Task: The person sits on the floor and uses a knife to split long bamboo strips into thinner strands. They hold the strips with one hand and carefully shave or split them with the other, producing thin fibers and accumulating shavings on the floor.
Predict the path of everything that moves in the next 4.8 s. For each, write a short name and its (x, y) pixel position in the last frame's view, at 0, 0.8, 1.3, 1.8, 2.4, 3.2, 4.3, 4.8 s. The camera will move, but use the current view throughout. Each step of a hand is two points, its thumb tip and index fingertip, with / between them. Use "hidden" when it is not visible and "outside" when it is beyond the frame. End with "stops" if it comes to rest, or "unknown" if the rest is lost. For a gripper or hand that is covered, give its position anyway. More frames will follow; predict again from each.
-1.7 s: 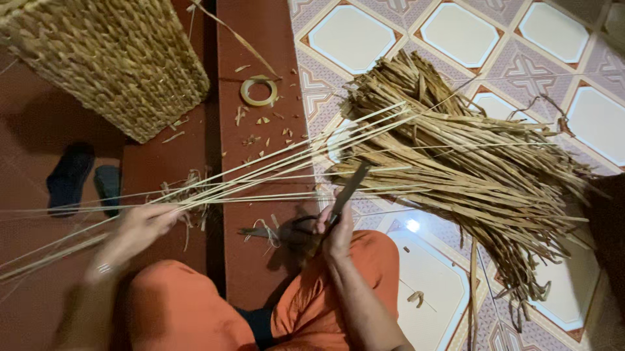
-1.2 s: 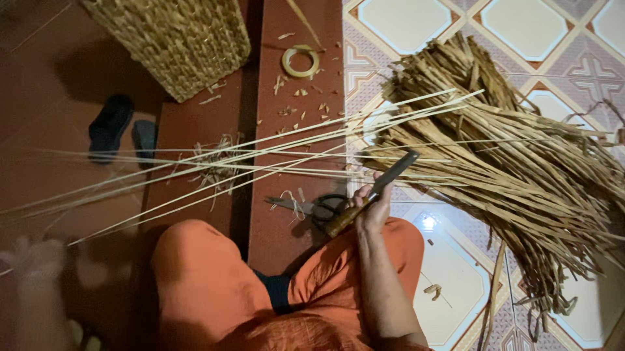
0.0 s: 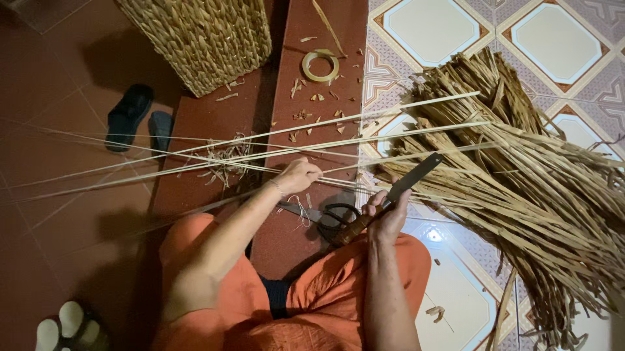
knife with wooden handle: (389, 200) (373, 199) (369, 198) (328, 211) (342, 210) (347, 230) (351, 235) (353, 239)
long thin bamboo strip: (293, 179) (278, 170) (200, 196) (158, 214) (163, 216) (163, 209) (163, 198) (163, 198)
tapered pale bamboo strip: (317, 174) (308, 189) stops
left hand: (321, 173)/(324, 174) (259, 175)/(257, 173) (160, 196)/(162, 197) (285, 192)/(284, 191) (308, 187)/(307, 185) (327, 207)/(327, 205) (328, 212)/(328, 211) (329, 218)/(331, 214)
right hand: (412, 191)/(393, 179) (390, 186)/(371, 173) (385, 185)/(366, 169) (344, 198)/(324, 200) (361, 194)/(333, 194) (364, 218)/(336, 204) (369, 227)/(337, 213) (371, 235)/(342, 222)

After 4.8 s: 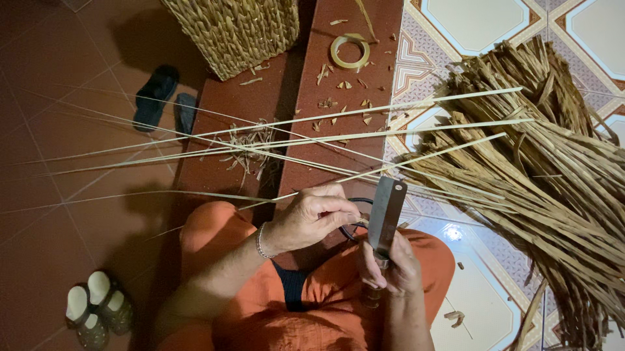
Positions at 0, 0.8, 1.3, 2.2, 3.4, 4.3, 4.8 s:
knife with wooden handle: (379, 244) (372, 242) (388, 239) (391, 226) (378, 222) (374, 221) (381, 220)
long thin bamboo strip: (186, 192) (187, 189) (197, 185) (234, 202) (281, 197) (276, 195) (277, 200)
left hand: (355, 221)/(358, 217) (357, 226)/(357, 224) (349, 225)/(350, 222) (340, 207)/(341, 206) (352, 204)/(353, 203) (350, 205)/(349, 205) (349, 208)/(351, 205)
right hand: (399, 241)/(367, 225) (390, 241)/(369, 229) (399, 241)/(370, 214) (413, 225)/(377, 199) (393, 216)/(360, 198) (390, 215)/(358, 202) (396, 212)/(364, 194)

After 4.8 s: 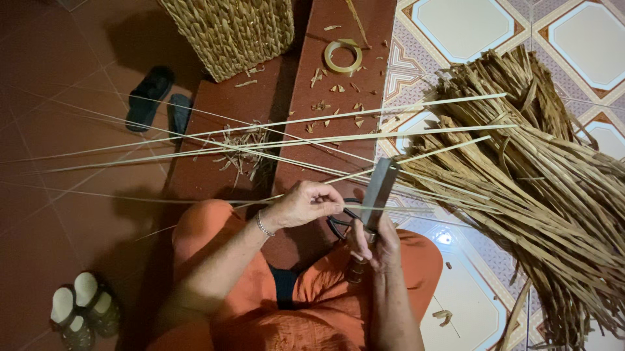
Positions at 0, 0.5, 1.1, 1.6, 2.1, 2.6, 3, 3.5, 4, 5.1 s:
knife with wooden handle: (369, 221) (354, 220) (364, 218) (350, 216) (350, 217) (382, 211) (359, 215) (372, 211) (346, 216) (361, 207)
long thin bamboo strip: (269, 202) (277, 202) (280, 198) (307, 200) (316, 199) (330, 191) (339, 197) (343, 190) (352, 200) (367, 187)
left hand: (339, 210)/(341, 207) (339, 209)/(337, 208) (332, 202)/(328, 204) (340, 201)/(337, 202) (331, 203)/(330, 204) (313, 190)/(308, 193) (325, 197)/(320, 198) (318, 190)/(309, 193) (335, 199)/(327, 201) (315, 188)/(310, 191)
right hand: (383, 214)/(353, 196) (370, 212)/(344, 205) (381, 206)/(343, 196) (364, 208)/(347, 204) (363, 208)/(340, 205) (400, 203)/(374, 189) (372, 204)/(345, 194) (386, 200)/(365, 197) (357, 204)/(337, 207) (376, 194)/(350, 186)

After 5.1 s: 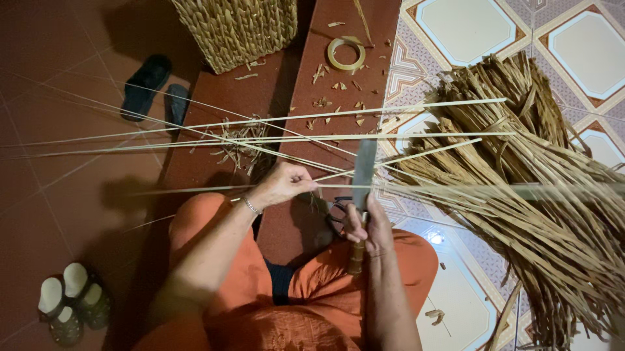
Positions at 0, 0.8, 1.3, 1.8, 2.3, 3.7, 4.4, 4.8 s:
knife with wooden handle: (359, 206) (357, 206) (343, 207) (344, 207) (349, 203) (311, 204) (317, 209) (325, 204)
long thin bamboo strip: (366, 186) (357, 184) (351, 186) (350, 183) (346, 180) (311, 178) (287, 146) (116, 82)
left hand: (314, 185)/(309, 188) (315, 187)/(310, 190) (324, 187)/(313, 190) (318, 185)/(306, 189) (313, 180)/(302, 184) (305, 180)/(294, 184) (275, 150)/(275, 150) (127, 87)/(128, 90)
right hand: (375, 193)/(349, 185) (368, 192)/(347, 187) (352, 192)/(335, 188) (356, 190)/(329, 183) (363, 189)/(340, 186) (318, 189)/(301, 183) (322, 189)/(302, 194) (332, 186)/(313, 194)

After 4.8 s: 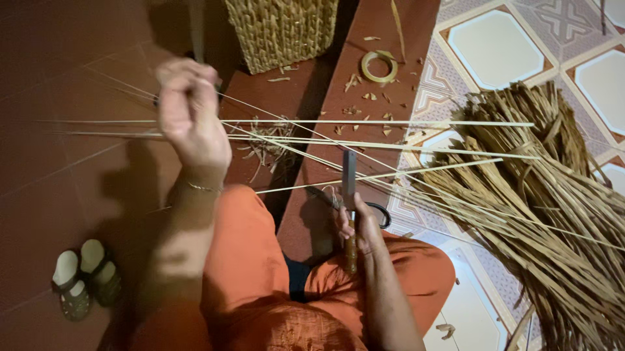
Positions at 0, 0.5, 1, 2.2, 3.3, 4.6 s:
knife with wooden handle: (350, 210) (352, 212) (314, 209) (402, 220) (409, 217) (417, 223)
long thin bamboo strip: (200, 73) (104, 70) (74, 113) (204, 175) (236, 188) (242, 180)
left hand: (207, 78)/(209, 81) outside outside (112, 147)/(126, 160) (344, 198)/(349, 197) (359, 193)/(356, 193)
right hand: (359, 193)/(338, 199) (366, 195)/(340, 194) (328, 187)/(301, 193) (421, 212)/(398, 193) (429, 210)/(400, 193) (435, 218)/(415, 199)

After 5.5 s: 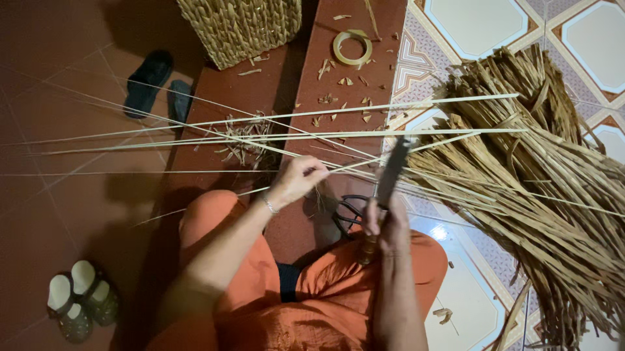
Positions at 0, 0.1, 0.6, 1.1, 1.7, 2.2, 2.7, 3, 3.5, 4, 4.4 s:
knife with wooden handle: (383, 201) (372, 200) (436, 199) (400, 196) (403, 199) (380, 200) (396, 196) (397, 198) (443, 222) (445, 226) (441, 229)
long thin bamboo strip: (195, 172) (199, 171) (249, 163) (284, 160) stops
tapered pale bamboo strip: (317, 175) (317, 175) (317, 175) (317, 175) (317, 175) (302, 172) (247, 131) stops
long thin bamboo strip: hidden hidden (263, 144) (270, 150) (244, 142) (190, 90) (303, 10) (337, 121) (355, 182) (404, 216) (404, 216)
left hand: (326, 172)/(324, 172) (332, 177)/(332, 177) (287, 166)/(285, 166) (294, 162)/(291, 158) (219, 149)/(229, 142) (26, 84)/(24, 66) (78, 15)/outside (236, 39)/(257, 32) (331, 186)/(334, 185) (368, 181)/(364, 183) (404, 176)/(414, 167)
right hand: (397, 192)/(375, 176) (385, 190)/(365, 176) (460, 191)/(442, 173) (418, 186)/(393, 172) (424, 186)/(400, 174) (397, 186)/(372, 177) (412, 184)/(395, 174) (416, 187)/(398, 176) (481, 226)/(453, 205) (462, 214)/(451, 206) (456, 220)/(452, 211)

